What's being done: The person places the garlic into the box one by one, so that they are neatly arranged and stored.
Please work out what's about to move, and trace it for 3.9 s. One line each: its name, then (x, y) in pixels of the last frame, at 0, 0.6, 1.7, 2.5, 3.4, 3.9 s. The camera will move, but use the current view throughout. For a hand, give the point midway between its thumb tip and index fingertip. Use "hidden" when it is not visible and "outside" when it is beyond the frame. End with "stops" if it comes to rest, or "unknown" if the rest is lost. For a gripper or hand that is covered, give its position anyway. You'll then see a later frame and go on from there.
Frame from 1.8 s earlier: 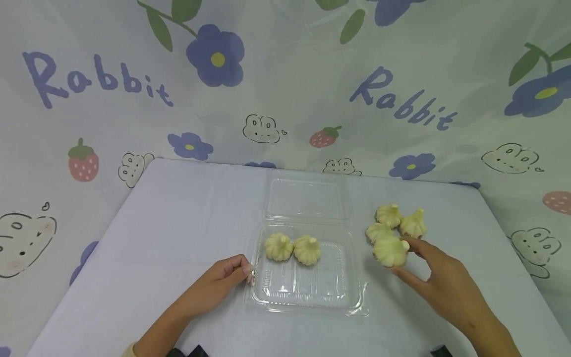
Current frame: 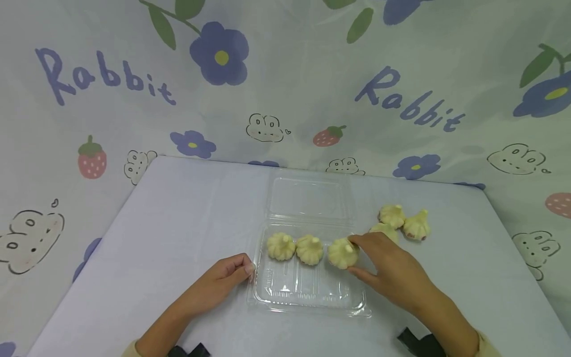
right hand: (346, 259) (341, 263) (341, 257) (351, 250) (374, 242) (382, 239)

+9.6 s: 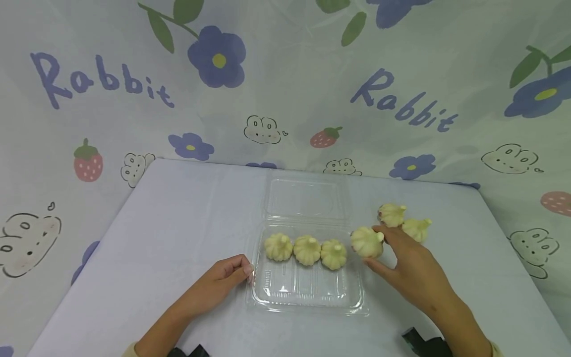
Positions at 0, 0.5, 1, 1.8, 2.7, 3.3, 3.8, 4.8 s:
white garlic bulb: (367, 243) (352, 249) (334, 256) (314, 262) (289, 275) (282, 281) (278, 282) (275, 284)
right hand: (367, 247) (351, 254) (333, 261) (311, 268) (285, 279) (278, 283) (273, 284) (269, 286)

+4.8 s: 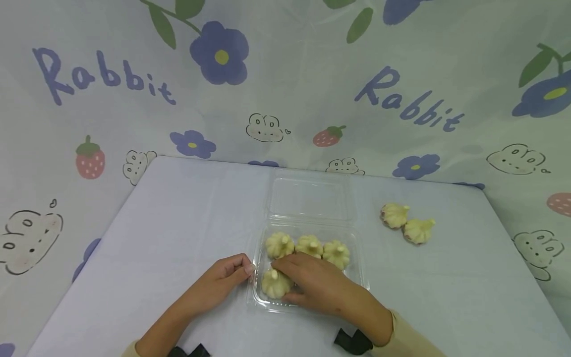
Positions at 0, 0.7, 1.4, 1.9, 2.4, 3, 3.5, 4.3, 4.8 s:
right hand: (270, 285) (271, 285) (274, 283) (274, 283) (277, 278) (286, 277) (302, 275) (344, 273) (374, 265)

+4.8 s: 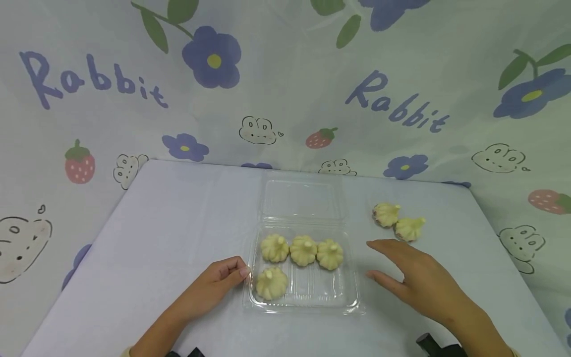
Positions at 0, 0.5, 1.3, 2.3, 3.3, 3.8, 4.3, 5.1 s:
right hand: (367, 263) (385, 253) (402, 239) (416, 228) (413, 224) stops

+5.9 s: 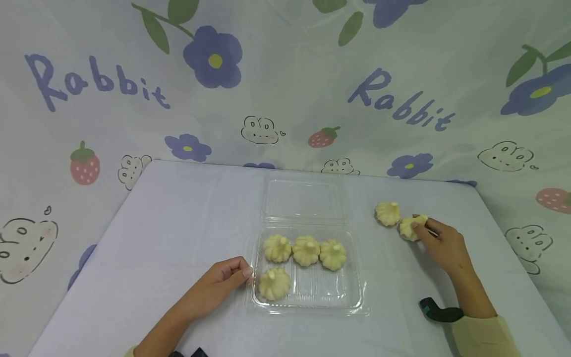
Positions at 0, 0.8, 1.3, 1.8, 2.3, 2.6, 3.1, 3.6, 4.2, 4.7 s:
white garlic bulb: (411, 229) (411, 229) (411, 229) (413, 230) (415, 230) (417, 232) (414, 235) (406, 236) (386, 243) (361, 255)
right hand: (413, 222) (413, 223) (414, 223) (415, 223) (417, 225) (419, 226) (416, 230) (406, 233) (385, 241) (358, 252)

